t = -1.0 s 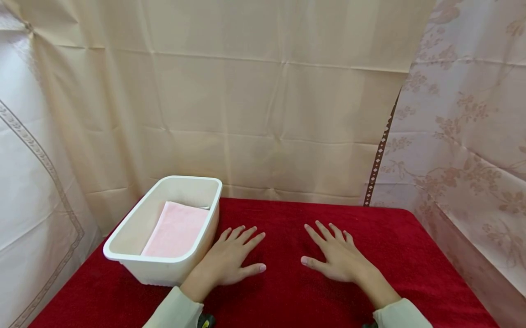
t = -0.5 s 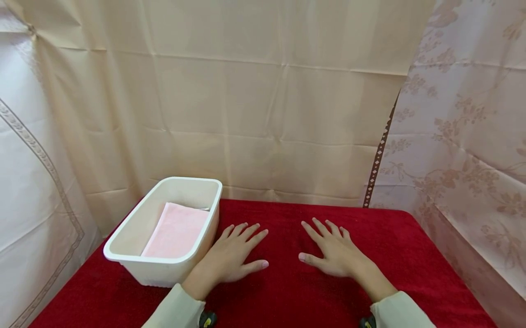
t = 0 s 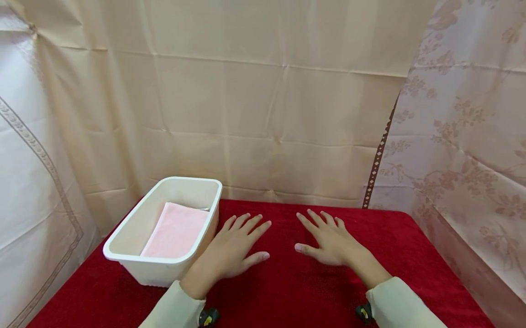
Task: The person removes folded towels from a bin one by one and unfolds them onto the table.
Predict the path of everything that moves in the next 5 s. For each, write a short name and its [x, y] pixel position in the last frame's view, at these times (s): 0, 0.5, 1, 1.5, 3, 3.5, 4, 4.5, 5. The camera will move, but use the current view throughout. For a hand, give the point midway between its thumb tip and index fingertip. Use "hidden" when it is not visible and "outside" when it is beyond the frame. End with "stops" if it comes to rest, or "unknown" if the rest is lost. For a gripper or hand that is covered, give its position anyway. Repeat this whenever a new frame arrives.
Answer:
left hand: [270, 239] [263, 231] [237, 218] [199, 209] [124, 221] [125, 225] [123, 225] stops
right hand: [297, 230] [287, 218] [267, 207] [243, 204] [177, 209] [166, 212] stops

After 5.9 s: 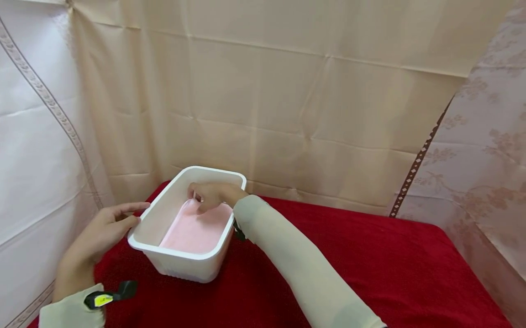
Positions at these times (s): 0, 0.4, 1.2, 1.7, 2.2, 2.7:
pink towel: [195, 227] [195, 227] [197, 225] [198, 220] [201, 209] [207, 189]
right hand: [196, 204] [196, 206] [198, 199] [200, 190] [205, 174] [211, 155]

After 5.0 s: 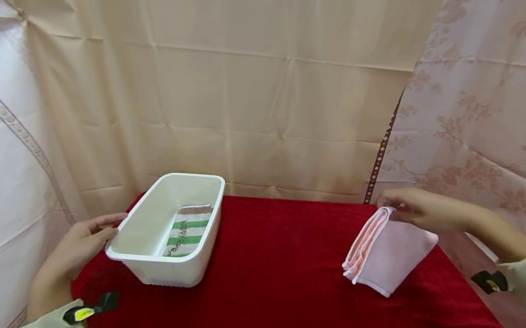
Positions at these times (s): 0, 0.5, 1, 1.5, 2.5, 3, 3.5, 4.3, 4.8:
pink towel: [389, 250] [355, 242] [350, 241] [348, 241] [350, 240] [350, 240] [350, 240] [353, 239] [356, 238]
left hand: [126, 223] [127, 224] [125, 224] [123, 223] [226, 197] [291, 214] [318, 221] [325, 226] [334, 232]
right hand: [382, 215] [342, 212] [332, 210] [330, 213] [339, 211] [358, 216] [376, 223] [375, 232] [378, 227]

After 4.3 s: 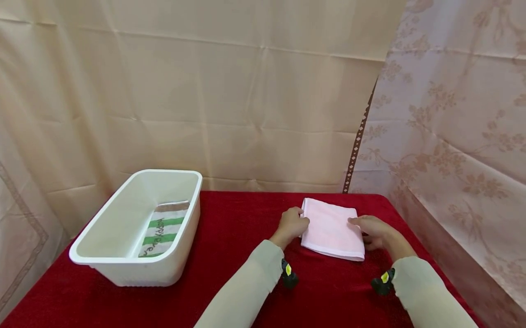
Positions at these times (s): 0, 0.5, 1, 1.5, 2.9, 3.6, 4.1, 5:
pink towel: [332, 229] [334, 227] [334, 225] [321, 227] [300, 237] [302, 238] [293, 228] [275, 245]
left hand: [305, 218] [313, 223] [313, 219] [301, 212] [275, 223] [283, 231] [272, 212] [253, 241]
right hand: [353, 221] [356, 216] [356, 216] [350, 226] [328, 224] [322, 226] [317, 229] [303, 240]

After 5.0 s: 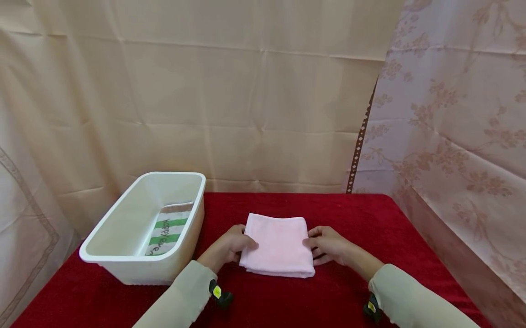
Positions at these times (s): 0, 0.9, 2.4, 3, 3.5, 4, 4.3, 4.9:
pink towel: [278, 245] [255, 254] [253, 259] [253, 259] [252, 258] [257, 259] [258, 257] [262, 254]
left hand: [256, 240] [229, 246] [223, 257] [223, 257] [223, 255] [226, 255] [227, 257] [228, 261]
right hand: [305, 240] [284, 245] [229, 236] [221, 242] [230, 241] [246, 235] [263, 233] [294, 234]

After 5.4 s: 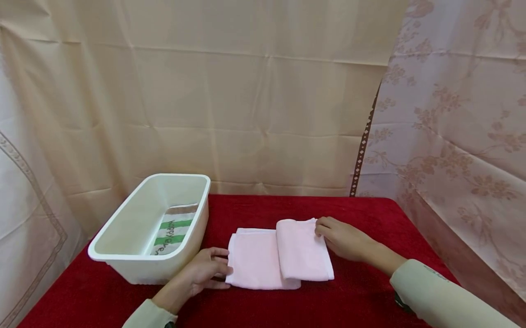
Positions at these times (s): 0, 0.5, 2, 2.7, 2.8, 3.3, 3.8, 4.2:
pink towel: [279, 255] [293, 257] [296, 258] [296, 258] [296, 257] [296, 257] [296, 257] [297, 252]
left hand: [232, 262] [232, 262] [236, 239] [240, 228] [240, 228] [244, 229] [244, 229] [244, 219]
right hand: [322, 236] [348, 240] [343, 234] [336, 235] [336, 235] [338, 232] [340, 229] [344, 224]

